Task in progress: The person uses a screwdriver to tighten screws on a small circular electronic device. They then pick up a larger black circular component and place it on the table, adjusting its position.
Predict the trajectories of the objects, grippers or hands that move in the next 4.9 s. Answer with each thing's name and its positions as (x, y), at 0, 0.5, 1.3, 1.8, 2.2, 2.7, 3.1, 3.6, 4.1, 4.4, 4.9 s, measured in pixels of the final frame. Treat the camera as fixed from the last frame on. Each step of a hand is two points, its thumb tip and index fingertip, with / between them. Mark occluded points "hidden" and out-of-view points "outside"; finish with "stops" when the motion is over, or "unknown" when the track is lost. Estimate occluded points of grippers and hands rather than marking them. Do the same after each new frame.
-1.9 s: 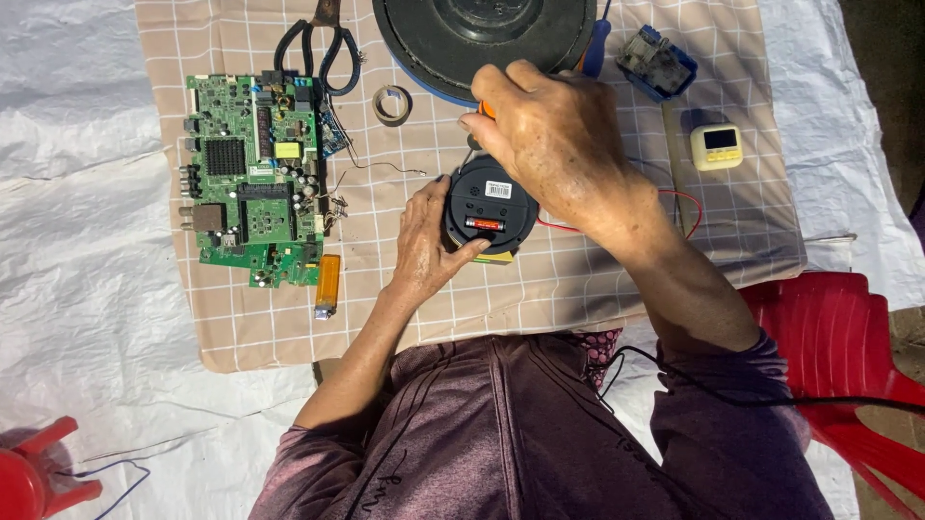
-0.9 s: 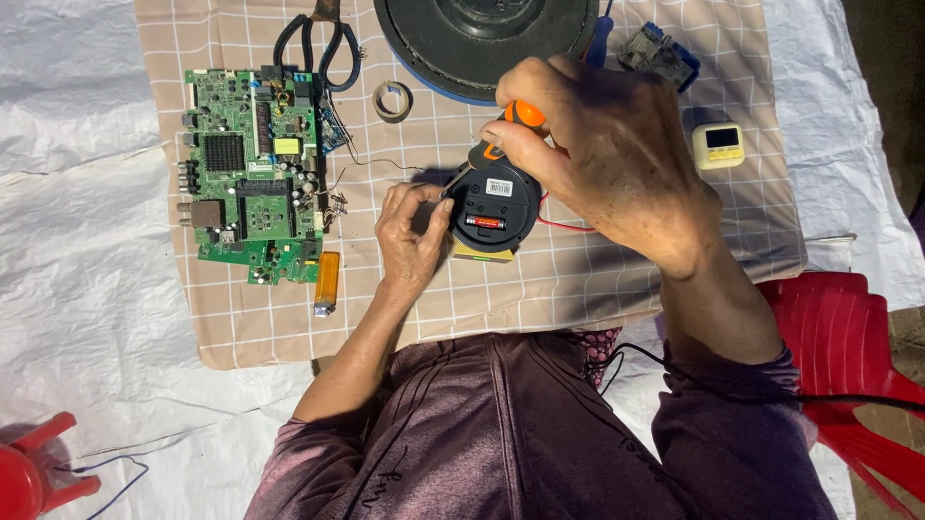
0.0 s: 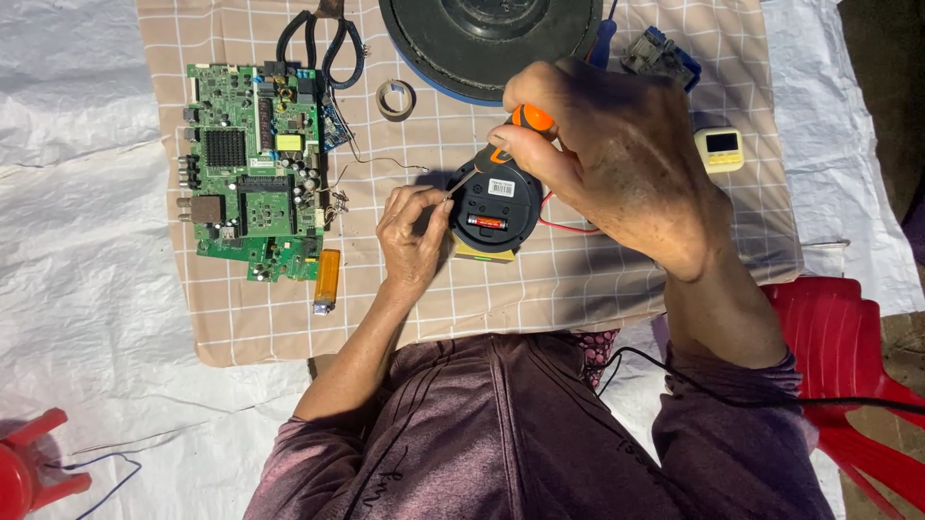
orange and black screwdriver: (500, 150) (498, 155) (491, 139) (477, 133) (472, 133) (467, 135) (463, 141) (470, 143) (481, 134) (485, 134) (487, 147)
left hand: (447, 201)/(446, 200) (448, 200)/(448, 200) (448, 202)/(445, 194) (447, 203)/(446, 195) (446, 204)/(445, 195) (446, 203)/(445, 196) (446, 204)/(445, 196) (446, 190)/(443, 175) (483, 146)/(478, 128) (493, 157)/(490, 143) (500, 167)/(503, 154)
right hand: (503, 129)/(522, 111) (501, 133)/(521, 114) (492, 124)/(513, 99) (467, 112)/(494, 102) (463, 116)/(490, 105) (456, 121)/(485, 114) (453, 126)/(479, 122) (455, 123)/(488, 121) (472, 141)/(482, 107) (460, 129)/(510, 119) (478, 114)/(506, 113)

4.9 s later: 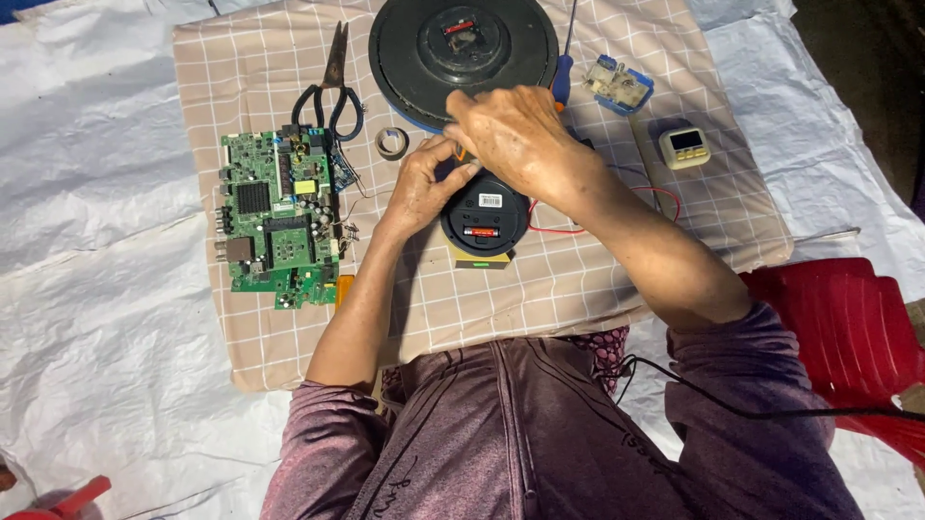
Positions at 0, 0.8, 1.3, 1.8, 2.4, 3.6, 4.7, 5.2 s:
left hand: (476, 166)/(478, 157) (486, 249)/(451, 179) stops
right hand: (451, 125)/(473, 121) (459, 147)/(463, 132) (475, 136)/(450, 126) (452, 143)/(463, 122) (466, 137)/(446, 121) (455, 140)/(468, 115) (471, 139)/(462, 133) (464, 135)/(455, 102)

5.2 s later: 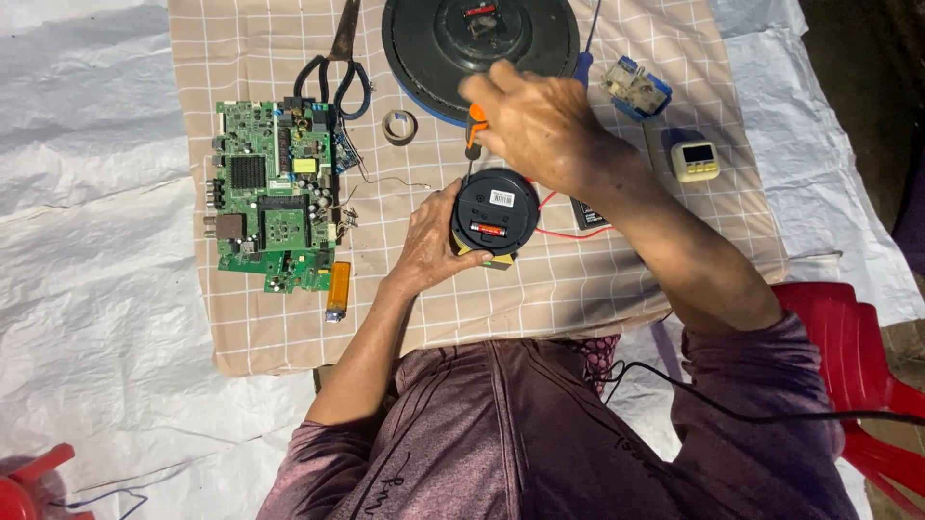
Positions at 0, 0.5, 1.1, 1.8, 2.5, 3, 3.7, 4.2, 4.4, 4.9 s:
small yellow alarm clock with black back: (494, 214) (494, 214) (495, 214) (494, 214) (498, 217) (499, 217) (500, 211) (498, 214) (495, 223) (495, 234)
left hand: (490, 255)/(461, 181) (489, 254)/(462, 181) (490, 255)/(462, 180) (489, 255)/(461, 180) (496, 263)/(459, 185) (493, 261)/(459, 183) (476, 186)/(465, 146) (471, 211)/(459, 202) (465, 228)/(455, 211) (464, 249)/(443, 220)
right hand: (485, 132)/(480, 97) (465, 121)/(496, 113) (468, 119)/(507, 111) (489, 138)/(464, 117) (483, 145)/(462, 112) (477, 139)/(496, 123) (539, 210)/(547, 210) (521, 236)/(529, 218) (523, 239)/(527, 221) (528, 226)/(537, 188)

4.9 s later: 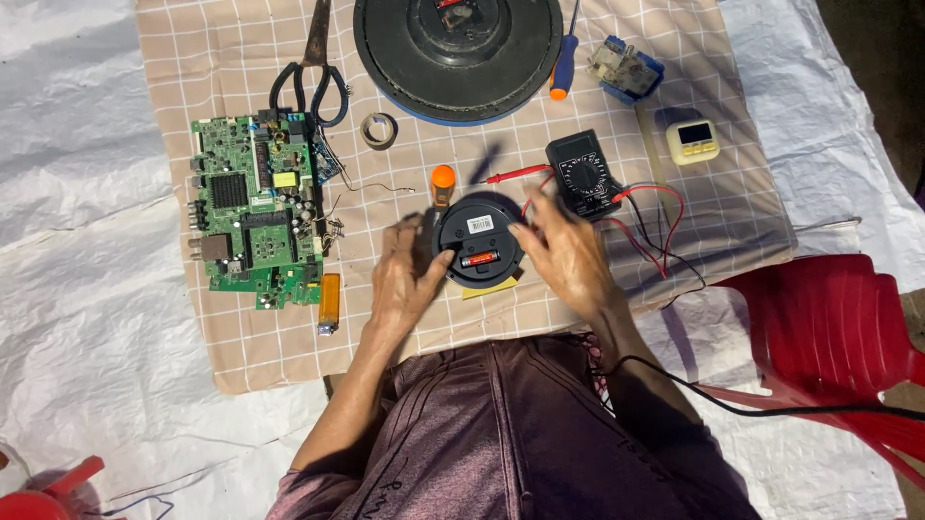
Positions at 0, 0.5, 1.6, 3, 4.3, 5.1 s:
small yellow alarm clock with black back: (480, 241) (482, 258) (482, 258) (469, 261) (476, 249) (478, 250)
left hand: (451, 256)/(429, 226) (451, 204)/(434, 193) (462, 219)/(448, 200) (458, 216)/(449, 213) (489, 299)/(440, 215) (488, 296)/(439, 214)
right hand: (515, 228)/(523, 187) (438, 203)/(414, 192) (442, 193)/(448, 190) (442, 203)/(437, 198) (435, 189)/(439, 187) (430, 207)/(405, 176)

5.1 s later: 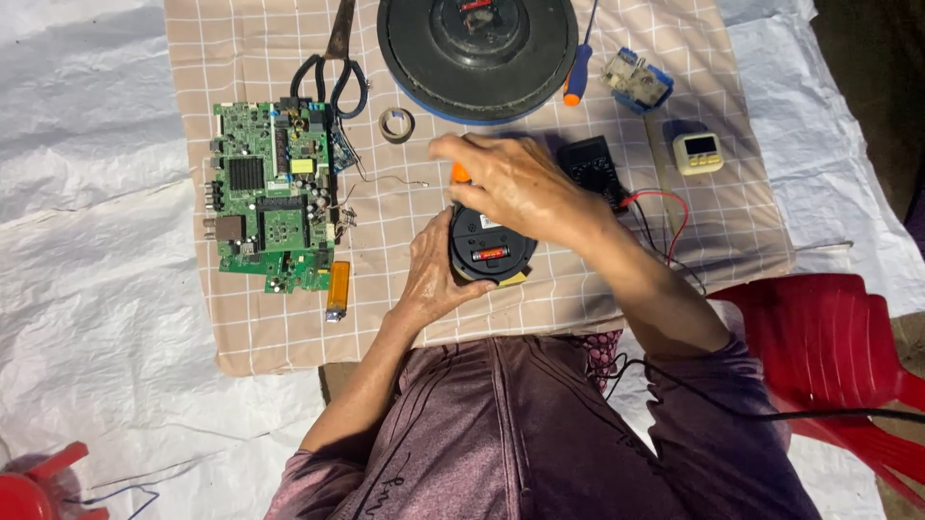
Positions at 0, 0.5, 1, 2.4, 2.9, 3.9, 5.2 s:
small yellow alarm clock with black back: (491, 241) (491, 240) (492, 238) (492, 239) (499, 259) (272, 8) outside
orange and black screwdriver: (460, 183) (460, 185) (467, 159) (538, 196) (545, 211) (564, 209) (545, 217)
left hand: (498, 288)/(453, 206) (500, 288)/(454, 206) (493, 283)/(454, 208) (464, 239)/(450, 219) (472, 254)/(467, 218) outside (276, 3)/outside
right hand: (453, 192)/(430, 160) (460, 186)/(433, 162) (458, 160)/(451, 122) (574, 221)/(567, 198) (567, 238)/(561, 221) (583, 236)/(585, 218) (572, 237)/(568, 222)

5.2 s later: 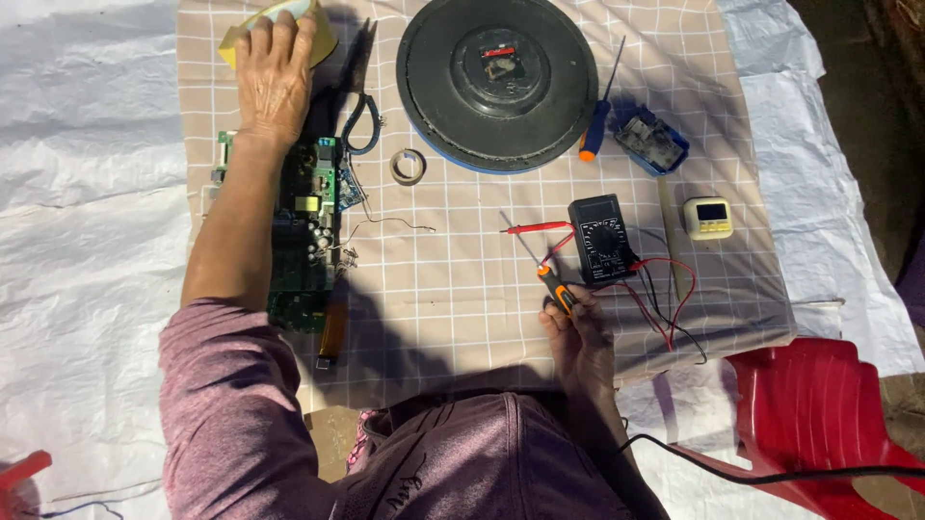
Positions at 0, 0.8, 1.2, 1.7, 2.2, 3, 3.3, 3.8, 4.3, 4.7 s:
small yellow alarm clock with black back: (277, 40) (305, 65) stops
orange and black screwdriver: (548, 276) (522, 283) (508, 294) (522, 288) stops
large round black wall clock: (496, 77) (496, 77) (496, 77) (496, 77) (493, 78) (492, 85) (488, 77) (458, 90) (379, 178) (381, 201)
blue screwdriver with orange cap: (600, 111) (600, 111) (600, 111) (600, 111) (600, 111) (600, 111) (600, 111) (600, 111) (600, 111) (539, 61)
left hand: (291, 46)/(302, 12) (330, 106)/(345, 49) (386, 102)/(376, 62) (406, 81)/(389, 59) (400, 82)/(386, 72) (413, 77)/(390, 63) (402, 75)/(377, 61) (348, 78)/(335, 70) (284, 194)/(249, 161) (283, 215)/(259, 187)
right hand: (575, 310)/(572, 291) (550, 315)/(553, 296) (523, 311)/(536, 292) (613, 151)/(614, 148) (573, 38)/(585, 26) (582, 47)/(591, 59) (576, 38)/(589, 45) (575, 70)/(582, 68) (511, 162)/(511, 150) (492, 71)/(506, 61)

